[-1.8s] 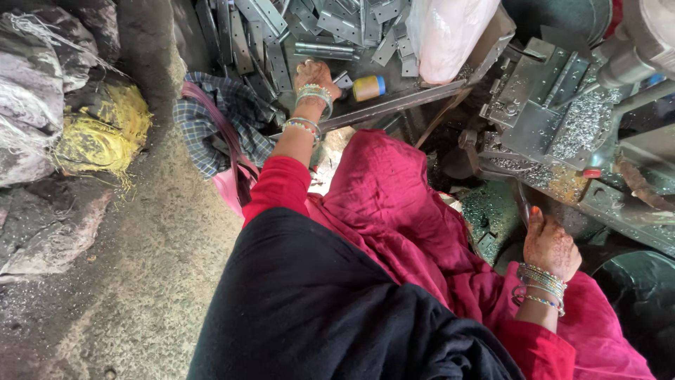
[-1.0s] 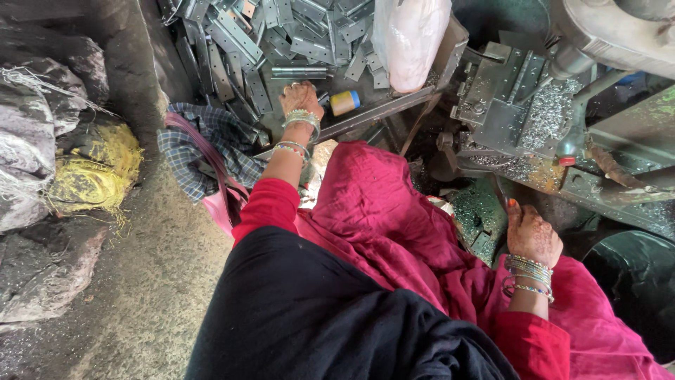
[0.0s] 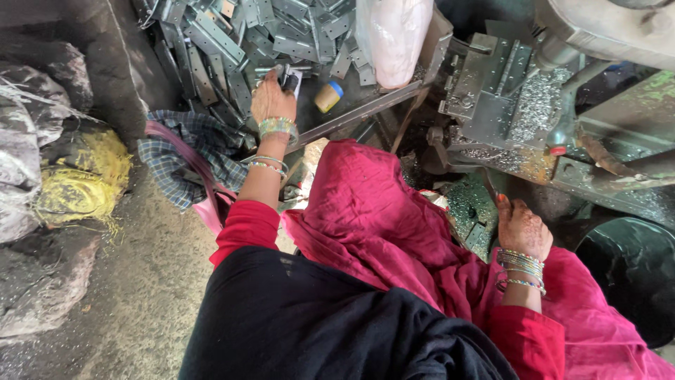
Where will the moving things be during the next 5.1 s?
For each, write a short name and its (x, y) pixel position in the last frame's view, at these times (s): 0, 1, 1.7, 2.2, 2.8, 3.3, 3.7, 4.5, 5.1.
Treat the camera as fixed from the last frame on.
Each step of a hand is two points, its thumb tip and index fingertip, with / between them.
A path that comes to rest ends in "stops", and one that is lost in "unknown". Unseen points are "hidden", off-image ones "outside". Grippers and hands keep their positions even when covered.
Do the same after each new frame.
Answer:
steel hinge: (289, 80) (408, 81) (484, 110) (503, 100) (493, 111) (502, 113) (499, 109) (488, 114) (485, 108)
left hand: (293, 92)/(280, 82) (386, 92)/(391, 65) (478, 146)/(483, 127) (488, 132)/(483, 127) (482, 136)/(475, 134) (489, 147)/(482, 143) (491, 138)/(486, 127) (475, 141)/(470, 135) (465, 131)/(472, 118)
right hand: (503, 197)/(513, 208) (507, 199)/(514, 216) (503, 193)/(509, 212) (514, 188)/(519, 214) (502, 189)/(505, 218) (510, 191)/(511, 219) (499, 199)/(506, 227) (491, 201)/(493, 227) (493, 210)/(492, 234)

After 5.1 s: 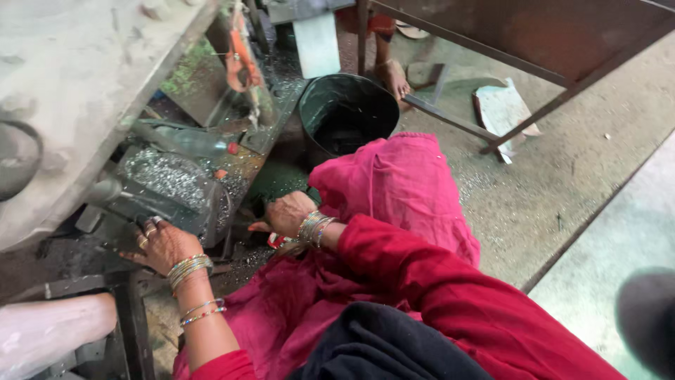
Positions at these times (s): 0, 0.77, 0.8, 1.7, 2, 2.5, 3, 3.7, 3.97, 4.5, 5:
steel hinge: (148, 206) (147, 198) (153, 195) (126, 194) (148, 197) (129, 204) (126, 200) (137, 211) (180, 235) (152, 215) (161, 222)
metal machine lever handle: (245, 218) (247, 215) (245, 214) (241, 221) (256, 207) (224, 226) (209, 224) (228, 228) (235, 230) stops
left hand: (171, 227)/(158, 217) (161, 217)/(151, 207) (162, 213)/(153, 205) (138, 216)/(135, 213) (154, 217)/(147, 212) (144, 218)/(136, 215) (140, 203)/(137, 202) (184, 230)/(155, 224) (204, 250)/(182, 243) (168, 222)/(147, 212) (194, 242)/(167, 235)
right hand: (255, 228)/(283, 223) (253, 217)/(284, 219) (252, 216)/(283, 217) (250, 226)/(282, 223) (251, 225)/(287, 223) (253, 228)/(239, 227) (217, 222)/(258, 210) (232, 240)/(255, 214) (234, 243)/(256, 218) (236, 244)/(255, 221) (248, 236)/(257, 218)

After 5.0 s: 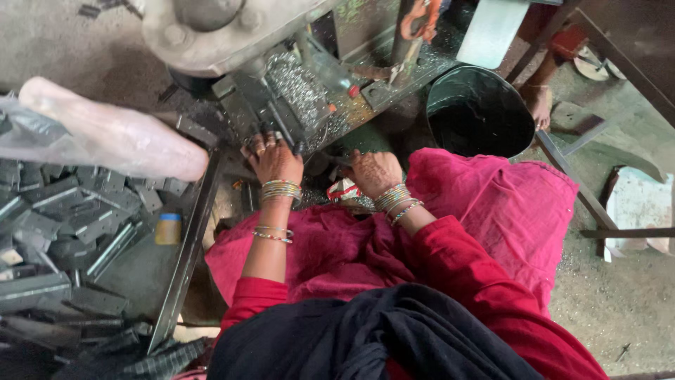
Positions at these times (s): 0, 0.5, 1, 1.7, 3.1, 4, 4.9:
steel hinge: (282, 125) (285, 112) (274, 110) (264, 111) hidden (125, 243) (141, 257)
steel hinge: (113, 251) (113, 251) (113, 251) (113, 251) (113, 251) hidden (105, 301)
metal machine lever handle: (337, 159) (341, 157) (332, 156) (341, 165) (340, 163) (332, 167) (332, 173)
left hand: (297, 154)/(280, 137) (293, 138)/(282, 124) (284, 128)/(276, 120) (281, 136)/(268, 115) (271, 120)/(265, 98) (138, 256)/(107, 254) (110, 308)/(102, 297)
right hand: (345, 172)/(359, 161) (348, 171)/(373, 168) (342, 157)/(372, 169) (348, 169)/(375, 183) (355, 171)/(377, 173) (342, 174)/(362, 172) (340, 179)/(358, 177)

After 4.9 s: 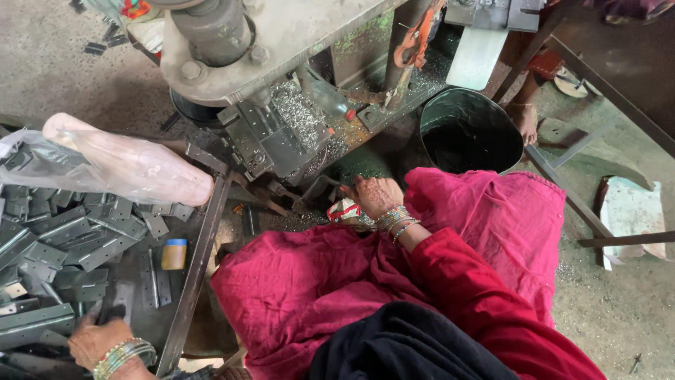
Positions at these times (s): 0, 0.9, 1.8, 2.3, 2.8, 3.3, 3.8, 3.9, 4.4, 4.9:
steel hinge: (103, 315) (310, 148) (287, 142) (261, 143) (261, 145) (263, 145) (264, 139) (261, 135) (265, 139) (273, 129)
metal machine lever handle: (335, 184) (345, 172) (338, 178) (330, 178) (315, 168) (314, 168) (325, 174) stops
left hand: (107, 322)/(100, 311) (309, 180)/(307, 151) (293, 173)/(278, 156) (283, 167)/(270, 153) (282, 158)/(277, 152) (288, 156)/(281, 151) (284, 154)/(280, 150) (279, 147)/(273, 141) (282, 157)/(276, 150) (278, 153)/(274, 146)
right hand: (343, 190)/(360, 188) (344, 183)/(363, 184) (338, 186)/(355, 185) (338, 188)/(348, 180) (321, 172)/(334, 163) (328, 176)/(349, 165) (335, 185)/(359, 179) (334, 184)/(359, 177) (331, 186)/(356, 181) (328, 180)/(351, 188)

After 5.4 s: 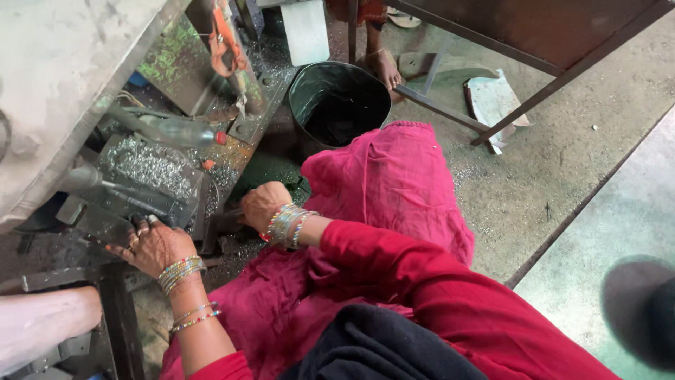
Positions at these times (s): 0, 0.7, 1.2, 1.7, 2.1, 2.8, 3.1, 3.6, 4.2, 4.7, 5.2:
steel hinge: (146, 205) (132, 217) (127, 207) (135, 202) (118, 203) (121, 203) (109, 197) (102, 201) (134, 208) (125, 212) (161, 235)
metal machine lever handle: (232, 215) (210, 224) (211, 218) (214, 218) (218, 218) (214, 222) (225, 216) (221, 222) (197, 230) (234, 227) (214, 231)
left hand: (166, 227)/(153, 222) (154, 228)/(152, 229) (161, 219)/(163, 225) (165, 219)/(164, 223) (153, 220)/(136, 210) (153, 222)/(144, 215) (137, 206)/(122, 198) (120, 205)/(112, 201) (153, 221)/(141, 218) (151, 224)/(139, 223) (182, 255)/(168, 246)
right hand: (239, 219)/(255, 214) (225, 224)/(239, 208) (229, 222)/(253, 205) (229, 219)/(264, 205) (223, 215)/(263, 208) (216, 218)/(258, 211) (229, 211)/(268, 205) (230, 213)/(269, 209) (195, 227)/(241, 215) (238, 222)/(275, 215) (217, 252)/(234, 215)

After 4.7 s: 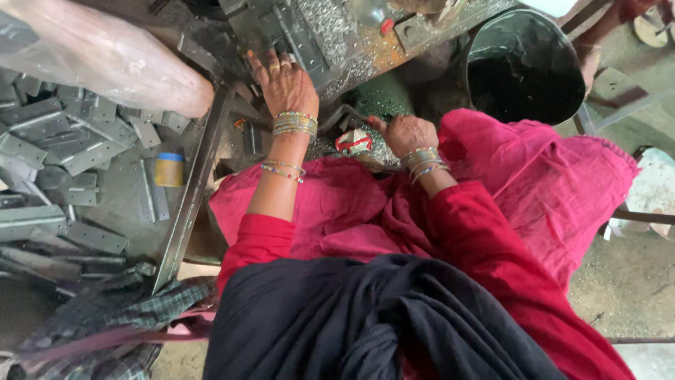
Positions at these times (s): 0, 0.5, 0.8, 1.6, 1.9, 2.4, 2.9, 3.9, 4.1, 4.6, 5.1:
steel hinge: (285, 37) (301, 80) (277, 69) (282, 71) (279, 70) (280, 63) (288, 59) (281, 50) (281, 52) (283, 49) (282, 55)
metal machine lever handle: (359, 116) (351, 108) (346, 116) (343, 115) (343, 118) (336, 111) (338, 99) (335, 100) (336, 101) (337, 100) (340, 107)
left hand: (299, 64)/(287, 56) (306, 110)/(299, 94) (290, 90)/(266, 68) (301, 106)/(283, 83) (294, 102)/(282, 86) (289, 91)/(281, 84) (297, 90)/(287, 80) (295, 87)/(280, 72) stops
right hand: (369, 114)/(397, 131) (344, 128)/(373, 105) (340, 130)/(369, 111) (340, 132)/(365, 120) (356, 126)/(364, 121) (356, 118)/(359, 113) (359, 108)/(361, 111) (354, 110)/(357, 109) (356, 107)/(359, 108) (357, 108)/(360, 108) (348, 116)/(360, 106)

